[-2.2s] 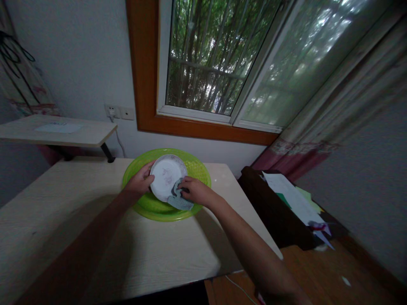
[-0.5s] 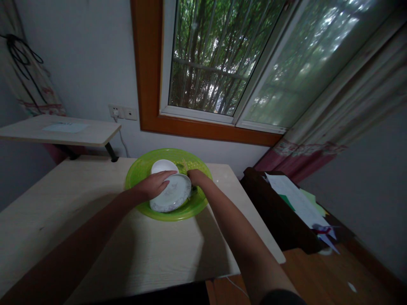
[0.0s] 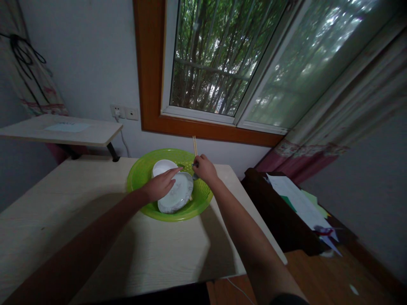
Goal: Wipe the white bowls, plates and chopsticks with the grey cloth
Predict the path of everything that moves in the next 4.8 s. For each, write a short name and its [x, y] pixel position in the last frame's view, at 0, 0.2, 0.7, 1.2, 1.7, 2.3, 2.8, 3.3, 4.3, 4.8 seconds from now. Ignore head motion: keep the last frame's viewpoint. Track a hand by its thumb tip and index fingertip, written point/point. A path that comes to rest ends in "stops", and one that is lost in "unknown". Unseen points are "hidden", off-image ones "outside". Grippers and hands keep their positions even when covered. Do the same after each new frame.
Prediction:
grey cloth: [195, 172] [198, 168] [177, 183] [179, 179] [180, 161] [197, 156] [179, 159] [191, 158] [175, 164] [185, 162]
pair of wooden chopsticks: [196, 154] [200, 148] [177, 166] [162, 166] [174, 161] [176, 161] [177, 158] [177, 159] [171, 161] [172, 160]
left hand: [176, 180]/[183, 169] [178, 182]/[186, 172] [170, 161]/[174, 163] [164, 156]/[165, 160] [174, 166]/[175, 172] [169, 165]/[172, 163] [165, 163]/[165, 163] [165, 163]/[165, 164] [162, 161]/[162, 164] [161, 160]/[161, 163]
right hand: [195, 166]/[195, 163] [198, 162]/[197, 159] [179, 181]/[176, 175] [182, 175]/[182, 167] [180, 158]/[180, 155] [202, 152]/[204, 153] [180, 160]/[178, 155] [194, 155]/[193, 152] [177, 164]/[173, 158] [188, 160]/[185, 155]

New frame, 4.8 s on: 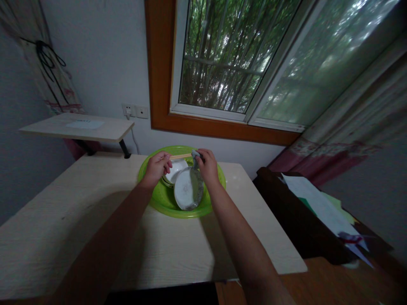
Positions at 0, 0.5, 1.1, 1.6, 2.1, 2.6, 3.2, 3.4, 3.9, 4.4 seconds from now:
grey cloth: [195, 158] [185, 159] [188, 158] [195, 155] [199, 153] [193, 155] [187, 158] [194, 156] [191, 156] [181, 161]
left hand: [172, 156]/[172, 159] [176, 158]/[176, 160] stops
right hand: [199, 156]/[195, 152] [188, 160]/[184, 155] [192, 159]/[188, 154] [199, 155]/[196, 150] [202, 154]/[199, 149] [197, 155]/[193, 151] [191, 158]/[187, 154] [199, 154]/[195, 151] [195, 156]/[191, 151] [186, 162]/[181, 157]

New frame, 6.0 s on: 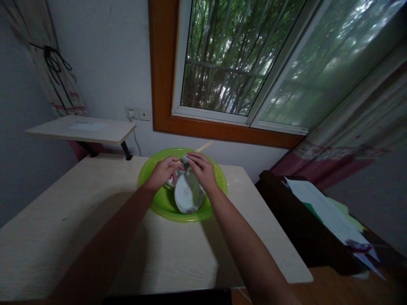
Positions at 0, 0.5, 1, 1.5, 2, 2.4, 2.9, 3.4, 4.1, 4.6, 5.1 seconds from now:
grey cloth: [186, 161] [193, 158] [183, 169] [182, 166] [191, 166] [188, 166] [195, 161] [184, 166] [200, 162] [196, 156] [190, 163]
pair of wooden chopsticks: [190, 155] [194, 154] [180, 158] [187, 154] [190, 159] [193, 156] [192, 154] [188, 157] [188, 156] [186, 155] [181, 158]
left hand: [182, 165]/[181, 163] [183, 164]/[182, 164] [183, 168]/[179, 168] [182, 170]/[178, 168] [180, 168]/[177, 168] [183, 166]/[178, 161] [180, 163]/[179, 163] [178, 163]/[177, 165] [176, 162]/[176, 165] [174, 160]/[173, 162] [169, 158]/[168, 160]
right hand: [191, 161]/[186, 158] [197, 157]/[194, 156] [184, 167]/[181, 166] [185, 166]/[182, 165] [190, 167]/[189, 166] [190, 165]/[189, 164] [192, 162]/[197, 154] [189, 164]/[188, 163] [202, 157]/[206, 154] [185, 168]/[178, 161] [191, 161]/[190, 156]

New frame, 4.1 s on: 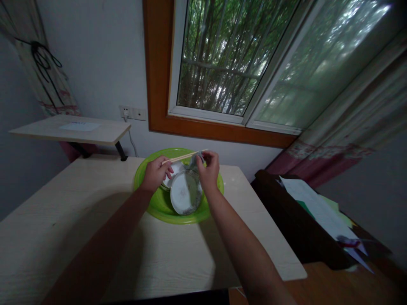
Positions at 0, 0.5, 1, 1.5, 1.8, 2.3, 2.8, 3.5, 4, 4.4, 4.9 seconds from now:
grey cloth: [196, 163] [192, 157] [187, 163] [185, 167] [181, 168] [183, 167] [184, 170] [195, 166] [194, 168] [197, 166] [183, 168]
pair of wooden chopsticks: [184, 157] [182, 156] [177, 159] [179, 161] [181, 165] [158, 159] [158, 159] [162, 159] [174, 156] [182, 159] [183, 160]
left hand: [172, 162]/[172, 166] [170, 160]/[169, 163] [165, 159]/[164, 161] [168, 158]/[166, 159] [172, 162]/[171, 162] [140, 153]/[135, 151] [142, 152]/[136, 150] [144, 154]/[141, 151] [163, 154]/[156, 154] [172, 159]/[168, 159] [173, 161]/[171, 162]
right hand: [198, 157]/[203, 154] [181, 169]/[173, 161] [187, 161]/[186, 156] [186, 164]/[184, 163] [181, 167]/[178, 165] [183, 164]/[181, 162] [183, 167]/[181, 165] [201, 155]/[201, 155] [198, 156]/[200, 156] [204, 155]/[207, 154] [184, 165]/[180, 163]

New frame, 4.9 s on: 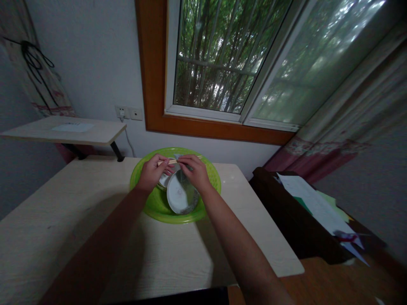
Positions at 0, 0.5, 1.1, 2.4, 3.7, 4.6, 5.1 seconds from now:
grey cloth: [180, 168] [193, 168] [187, 169] [176, 167] [181, 170] [179, 173] [177, 177]
left hand: [170, 161]/[168, 161] [157, 155]/[155, 156] [155, 155]/[154, 156] [164, 157]/[163, 156] [168, 160]/[167, 159] stops
right hand: [181, 164]/[177, 162] [196, 156]/[192, 153] [189, 160]/[184, 157] [179, 168]/[174, 167] [180, 165]/[176, 162] [180, 166]/[176, 157] [180, 165]/[177, 161]

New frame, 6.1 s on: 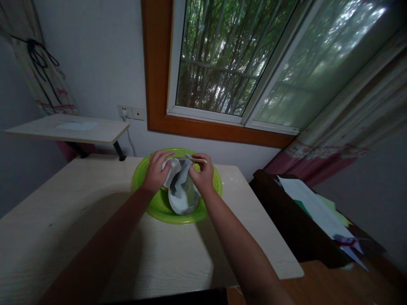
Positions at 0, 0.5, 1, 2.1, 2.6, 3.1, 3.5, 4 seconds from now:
grey cloth: [181, 175] [189, 177] [196, 174] [193, 174] [195, 172] [195, 167] [188, 167] [186, 171]
pair of wooden chopsticks: [185, 159] [191, 158] [189, 157] [188, 157] [187, 157] [180, 154] [181, 161] [179, 165]
left hand: [170, 161]/[175, 154] [177, 165]/[180, 164] [172, 163]/[175, 165] [171, 163]/[173, 166] [171, 163]/[172, 166] [167, 160]/[169, 161] [172, 164]/[173, 164] [170, 161]/[170, 162]
right hand: [190, 165]/[195, 157] [195, 161]/[204, 153] [206, 156]/[215, 152] [197, 159]/[204, 152] [204, 156]/[211, 151] [207, 156]/[214, 154] [193, 160]/[194, 157] [182, 167]/[182, 158]

